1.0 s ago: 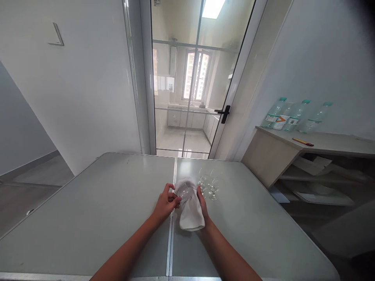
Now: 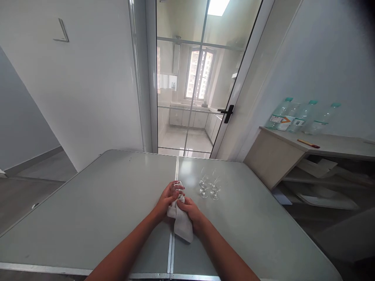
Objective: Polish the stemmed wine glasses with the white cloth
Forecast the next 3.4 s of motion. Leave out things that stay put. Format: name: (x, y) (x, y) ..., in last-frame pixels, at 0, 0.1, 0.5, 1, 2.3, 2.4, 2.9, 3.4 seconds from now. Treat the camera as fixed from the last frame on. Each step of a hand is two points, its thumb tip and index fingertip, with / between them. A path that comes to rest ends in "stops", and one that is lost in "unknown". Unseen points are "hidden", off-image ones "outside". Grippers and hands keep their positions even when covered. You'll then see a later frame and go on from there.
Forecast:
white cloth: (182, 221) (185, 224) (178, 221) (180, 221) (178, 220) (183, 220) (170, 219) (181, 207)
clear stemmed wine glass: (178, 193) (178, 193) (175, 191) (175, 191) (172, 190) (172, 190) (168, 186) (171, 186)
left hand: (178, 192)/(179, 183) (177, 192)/(181, 185) (180, 193)/(175, 181) (181, 194)/(176, 181) (175, 194)/(174, 180) (175, 195)/(173, 180) (168, 183)/(167, 178) (167, 184)/(168, 179)
right hand: (177, 200)/(174, 201) (183, 198)/(175, 204) (174, 199)/(179, 208) (174, 200)/(179, 206) (176, 201)/(177, 208) (179, 198)/(180, 205) (177, 210)/(166, 204) (184, 195)/(183, 195)

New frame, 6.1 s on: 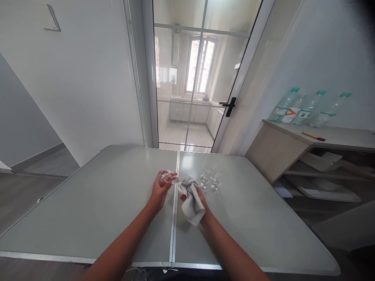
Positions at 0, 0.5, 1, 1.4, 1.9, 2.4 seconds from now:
white cloth: (192, 202) (200, 199) (183, 199) (191, 193) (186, 216) (188, 218)
clear stemmed wine glass: (171, 179) (172, 180) (174, 184) (171, 182) (175, 184) (183, 187)
left hand: (172, 182)/(169, 174) (176, 186)/(168, 173) (181, 190)/(172, 176) (177, 184)/(167, 173) (180, 186)/(173, 173) (187, 194)/(183, 178)
right hand: (187, 186)/(185, 188) (185, 189)/(183, 186) (189, 185)/(188, 185) (198, 184)/(198, 180) (178, 200)/(175, 196) (182, 201)/(181, 203)

